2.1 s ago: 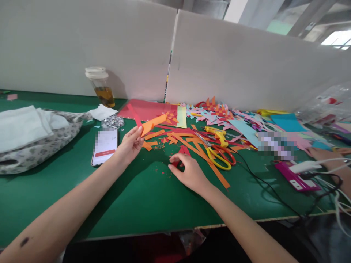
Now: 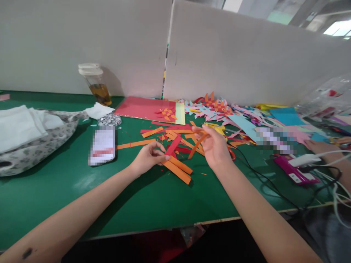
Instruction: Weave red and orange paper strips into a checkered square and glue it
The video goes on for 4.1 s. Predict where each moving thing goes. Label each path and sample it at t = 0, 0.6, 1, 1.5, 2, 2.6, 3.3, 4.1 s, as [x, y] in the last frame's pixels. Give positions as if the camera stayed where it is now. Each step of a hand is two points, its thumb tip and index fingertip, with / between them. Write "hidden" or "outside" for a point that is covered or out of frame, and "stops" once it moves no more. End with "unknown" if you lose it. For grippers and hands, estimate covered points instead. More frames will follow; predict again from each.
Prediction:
folded orange paper strip: [196, 145] [191, 150] [189, 151] [188, 152] [193, 153] [189, 151] stops
left hand: [172, 157]/[164, 151] [172, 156]/[163, 152] [172, 156]/[162, 153] [172, 156]/[163, 152] [171, 155]/[169, 146] [171, 156]/[169, 143] stops
right hand: [203, 126]/[200, 129] [189, 133]/[188, 135] [188, 134]/[188, 140] stops

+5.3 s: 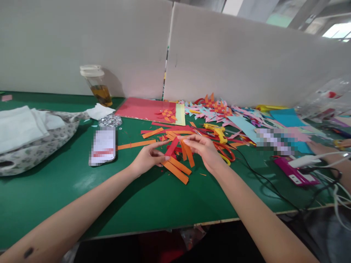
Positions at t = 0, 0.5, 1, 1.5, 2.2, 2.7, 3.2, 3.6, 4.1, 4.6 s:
folded orange paper strip: [188, 153] [188, 153] [187, 153] [181, 159] [187, 153] [187, 154] [183, 147] [182, 147] [188, 156] [190, 161]
left hand: [171, 158]/[168, 141] [171, 157]/[170, 144] [171, 157]/[166, 150] [171, 157]/[164, 153] [172, 157]/[164, 152] [172, 158]/[165, 153] [172, 158]/[165, 152] [172, 157]/[165, 151] [171, 158]/[167, 149] [170, 156]/[169, 141]
right hand: [184, 140]/[185, 142] [184, 140]/[185, 142] [183, 142]/[184, 143] [176, 151]/[178, 151] [181, 142]/[183, 144] [181, 143]/[182, 147] [181, 143]/[183, 146] [180, 145]/[182, 148] [184, 142]/[183, 144] [182, 146]/[184, 150]

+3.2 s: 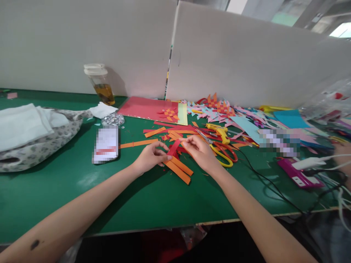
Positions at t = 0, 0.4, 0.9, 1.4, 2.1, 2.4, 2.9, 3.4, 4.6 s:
folded orange paper strip: [185, 147] [185, 147] [191, 155] [193, 160] [191, 163] [189, 162] [192, 154] [191, 150] [190, 149]
left hand: [174, 157]/[167, 151] [175, 156]/[167, 151] [173, 157]/[169, 149] [172, 156]/[172, 141] [173, 154]/[170, 145] [173, 153]/[169, 148] [174, 155]/[169, 152] [174, 158]/[169, 154] [175, 160]/[170, 155]
right hand: [184, 143]/[185, 146] [183, 145]/[184, 148] [187, 141]/[186, 143] [185, 146]/[187, 149] [182, 148]/[184, 153] [182, 146]/[182, 150] [188, 139]/[190, 142] [186, 139]/[188, 141] [188, 142]/[185, 141]

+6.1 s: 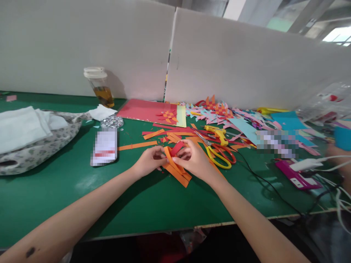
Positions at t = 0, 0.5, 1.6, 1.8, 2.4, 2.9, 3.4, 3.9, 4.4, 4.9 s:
left hand: [171, 160]/[168, 156] [172, 159]/[168, 154] [172, 157]/[168, 148] [172, 156]/[168, 148] [173, 158]/[168, 149] [172, 158]/[168, 152] [173, 159]/[169, 155] stops
right hand: [173, 158]/[178, 145] [172, 157]/[178, 148] [177, 154]/[177, 154] [175, 155]/[176, 153] [174, 153]/[175, 156] [175, 154]/[176, 157] stops

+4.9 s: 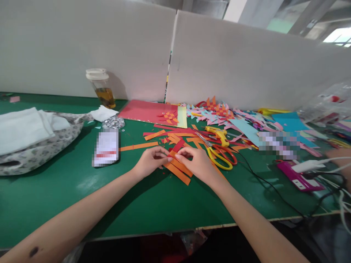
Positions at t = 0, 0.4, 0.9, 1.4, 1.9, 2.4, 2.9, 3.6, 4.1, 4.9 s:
folded orange paper strip: [182, 165] [182, 166] [181, 166] [181, 168] [183, 168] [184, 169] [185, 169] [184, 172] [185, 172] [180, 152]
left hand: [174, 160]/[169, 157] [173, 160]/[169, 157] [174, 159]/[170, 157] [172, 156]/[169, 158] [175, 160]/[172, 162] [176, 160]/[172, 164] [174, 159]/[171, 161] [173, 159]/[170, 160] [174, 160]/[171, 162] [166, 147]/[162, 151]
right hand: [178, 155]/[178, 158] [176, 156]/[176, 159] [176, 155]/[175, 159] [175, 155]/[175, 160] [175, 153]/[175, 154] [174, 154]/[175, 156] [173, 157]/[175, 156] [172, 165]/[175, 163] [174, 166]/[176, 164] [187, 160]/[191, 160]

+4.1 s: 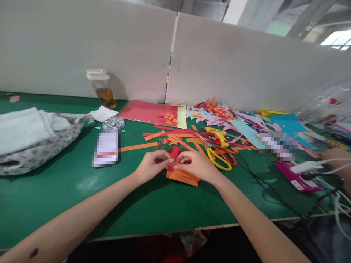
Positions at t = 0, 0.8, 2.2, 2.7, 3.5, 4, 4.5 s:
red and orange paper strip weave: [177, 169] [172, 156] [159, 139] [167, 146] [165, 147] [168, 149] [171, 148]
folded orange paper strip: [185, 172] [180, 153] [166, 132] [171, 142] [171, 142] [177, 144] [176, 142]
left hand: [174, 160]/[171, 163] [166, 148]/[162, 152] [155, 138]/[154, 142] [162, 142]/[158, 146] [159, 142]/[157, 146] [162, 143]/[158, 148] [170, 152]/[162, 145]
right hand: [174, 167]/[176, 164] [186, 161]/[190, 160] [167, 163]/[171, 172] [160, 172]/[161, 147] [159, 178]/[157, 156] [164, 172]/[165, 147] [168, 166]/[169, 145]

